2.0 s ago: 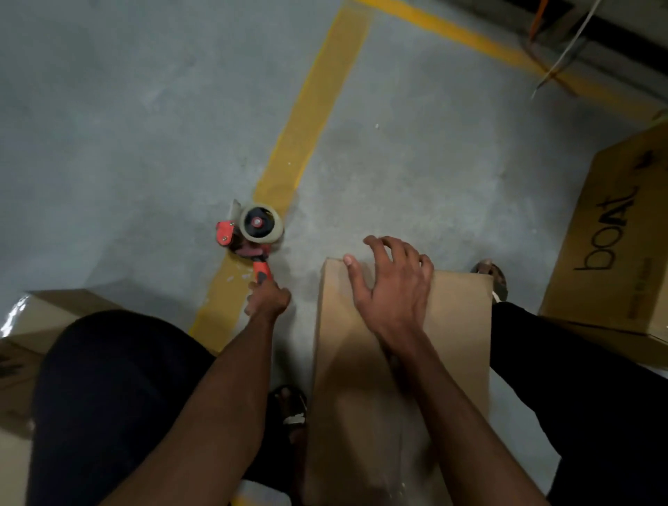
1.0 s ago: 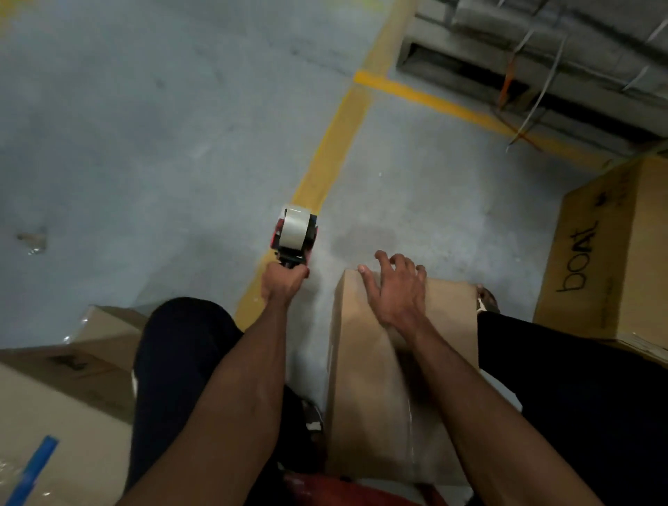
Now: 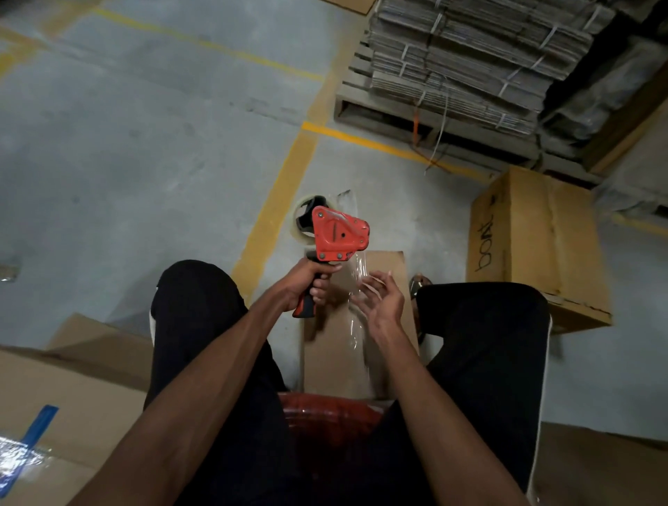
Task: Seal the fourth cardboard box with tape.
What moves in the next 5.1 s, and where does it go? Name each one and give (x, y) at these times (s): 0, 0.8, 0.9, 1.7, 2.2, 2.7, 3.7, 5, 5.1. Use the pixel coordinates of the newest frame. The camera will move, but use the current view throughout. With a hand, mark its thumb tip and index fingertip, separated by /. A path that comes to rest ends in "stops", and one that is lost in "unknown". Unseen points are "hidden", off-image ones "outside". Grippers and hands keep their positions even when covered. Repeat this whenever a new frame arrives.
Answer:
red tape dispenser: (330, 236) (340, 247) (342, 248) (354, 238) (338, 240) (339, 242) (338, 247) (281, 247) (285, 251)
left hand: (339, 271)/(320, 275) (343, 281)/(325, 282) (346, 283)/(329, 283) (322, 260)/(328, 264) (308, 252)/(303, 255) (311, 254)/(306, 254) (308, 260)/(304, 252) (244, 260)/(241, 252) (248, 262)/(245, 253)
right hand: (384, 272)/(367, 277) (362, 272)/(351, 281) (363, 273)/(352, 281) (398, 248)/(398, 250) (409, 248)/(411, 249) (405, 253)/(406, 256) (395, 247)/(404, 260) (357, 262)/(358, 254) (359, 263)/(358, 255)

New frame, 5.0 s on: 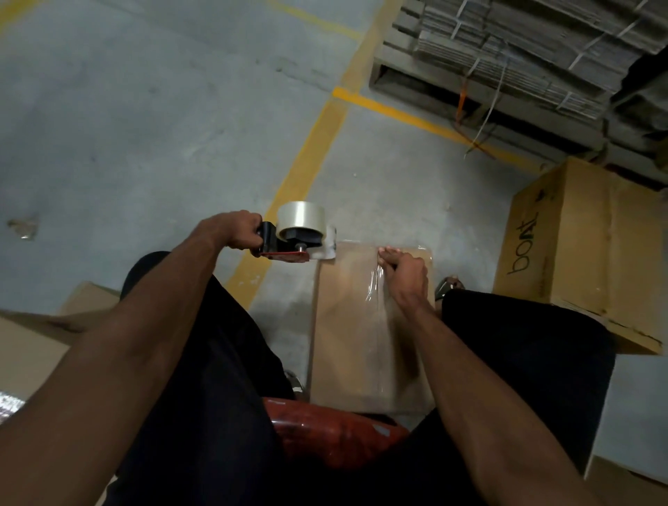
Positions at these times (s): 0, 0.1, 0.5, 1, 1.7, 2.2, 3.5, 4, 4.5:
red tape dispenser: (296, 236) (300, 239) (294, 241) (292, 237) (292, 239) (279, 232) (265, 256) stops
left hand: (255, 248)/(251, 239) (259, 250)/(256, 239) (263, 248)/(258, 239) (266, 251)/(260, 239) (263, 254)/(258, 242) (244, 246)/(239, 235) (313, 248)/(319, 244) (335, 245)/(330, 250) (335, 237)/(325, 244)
right hand: (379, 261)/(381, 251) (380, 262)/(380, 252) (283, 208)/(337, 229) (275, 221)/(310, 236) (279, 229)/(311, 240) (309, 226)/(322, 242) (333, 254)/(331, 251) (350, 263)/(352, 241) (368, 233)/(375, 251)

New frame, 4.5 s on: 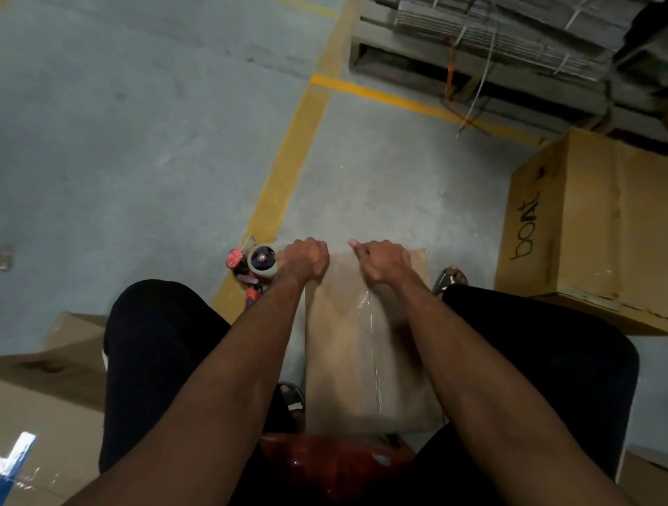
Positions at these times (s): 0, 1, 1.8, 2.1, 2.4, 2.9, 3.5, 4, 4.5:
plain light brown cardboard box: (371, 340) (371, 340) (371, 340) (371, 340) (371, 340) (371, 340) (371, 345) (359, 346) (323, 229)
left hand: (319, 245)/(311, 252) (350, 245)/(328, 259) (343, 233)/(322, 256) (358, 245)/(344, 252) (358, 244)/(327, 266) (343, 241)/(338, 260) (323, 255)/(294, 240) (342, 366)/(306, 298) (300, 251)/(240, 171)
right hand: (354, 239)/(365, 256) (356, 249)/(367, 264) (406, 235)/(400, 259) (365, 250)/(363, 253) (370, 247)/(387, 261) (398, 236)/(392, 254) (417, 272)/(443, 262) (379, 373)/(419, 315) (350, 264)/(398, 166)

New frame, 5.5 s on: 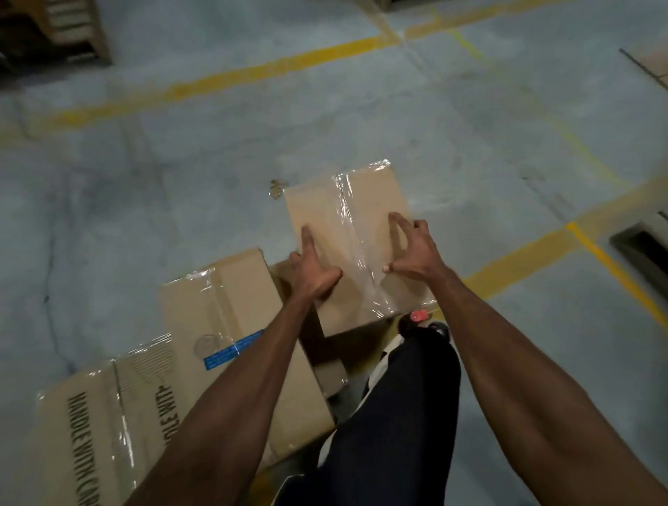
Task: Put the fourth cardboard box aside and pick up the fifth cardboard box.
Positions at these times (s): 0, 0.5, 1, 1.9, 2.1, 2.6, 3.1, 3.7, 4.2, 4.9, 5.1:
plain light brown cardboard box: (357, 246) (334, 273) (319, 284) (311, 294) stops
left hand: (338, 272)/(304, 225) (313, 283)/(278, 247) (307, 299)/(265, 260) outside outside outside outside outside outside outside (643, 505)/(655, 477)
right hand: (381, 272)/(392, 215) (357, 290)/(365, 238) (341, 306)/(351, 254) outside outside outside outside outside outside outside outside

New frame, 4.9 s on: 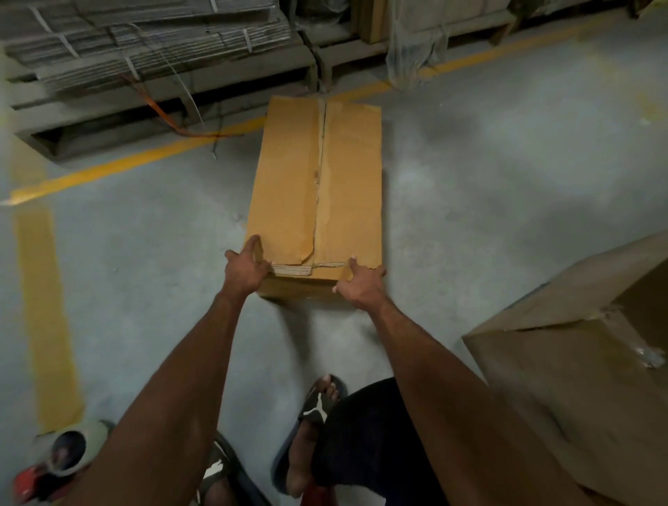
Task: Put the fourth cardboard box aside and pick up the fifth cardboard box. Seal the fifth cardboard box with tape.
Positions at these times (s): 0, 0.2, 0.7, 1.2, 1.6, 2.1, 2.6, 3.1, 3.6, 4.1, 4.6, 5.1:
red tape dispenser: (61, 461) (61, 461) (61, 461) (61, 461) (61, 461) (61, 461) (61, 461) (61, 461) (65, 462) (69, 456) (55, 397) (243, 346)
yellow-brown boAt cardboard box: (317, 190) (275, 225) (149, 361) (129, 407) (143, 386) (201, 390) (209, 404) (207, 410) stops
left hand: (269, 263)/(255, 239) (231, 312)/(215, 285) (126, 502)/(109, 466) outside/(64, 491) (109, 426)/(52, 399) (152, 426)/(126, 374) (154, 449)/(139, 389) (96, 419)/(106, 413) (83, 449)/(57, 486) (77, 478)/(77, 493) (36, 464)/(37, 463) (258, 432)/(246, 412)
right hand: (333, 285)/(353, 262) (309, 321)/(322, 296) (237, 490)/(242, 433) (202, 500)/(217, 440) (185, 417)/(192, 356) (215, 458)/(244, 391) (224, 465)/(257, 393) (129, 479)/(99, 428) (86, 504)/(100, 467) (88, 505)/(101, 470) (107, 454)/(102, 440) (282, 337)/(263, 353)

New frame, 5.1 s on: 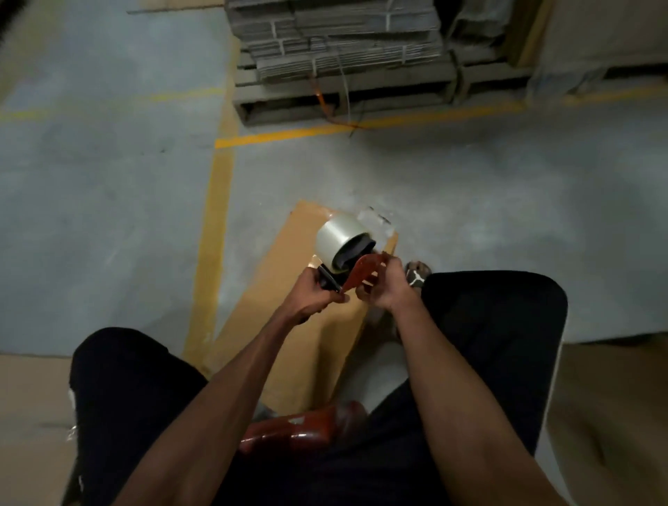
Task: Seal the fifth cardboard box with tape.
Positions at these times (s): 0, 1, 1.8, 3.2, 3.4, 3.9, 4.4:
red tape dispenser: (347, 256) (317, 258) (321, 244) (326, 251) (327, 251) (327, 240) (335, 231)
yellow-brown boAt cardboard box: (303, 308) (303, 308) (303, 308) (303, 308) (302, 299) (305, 294) (293, 261)
left hand: (346, 301)/(340, 289) (316, 300)/(314, 289) (316, 278)/(313, 285) (321, 281)/(317, 286) (322, 279)/(314, 284) (321, 270)/(318, 277) (317, 257)/(307, 251)
right hand: (374, 256)/(359, 262) (352, 264)/(338, 258) (354, 203)/(356, 205) (358, 217)/(361, 208) (333, 213)/(340, 217) (348, 223)/(354, 221) (358, 221)/(376, 212)

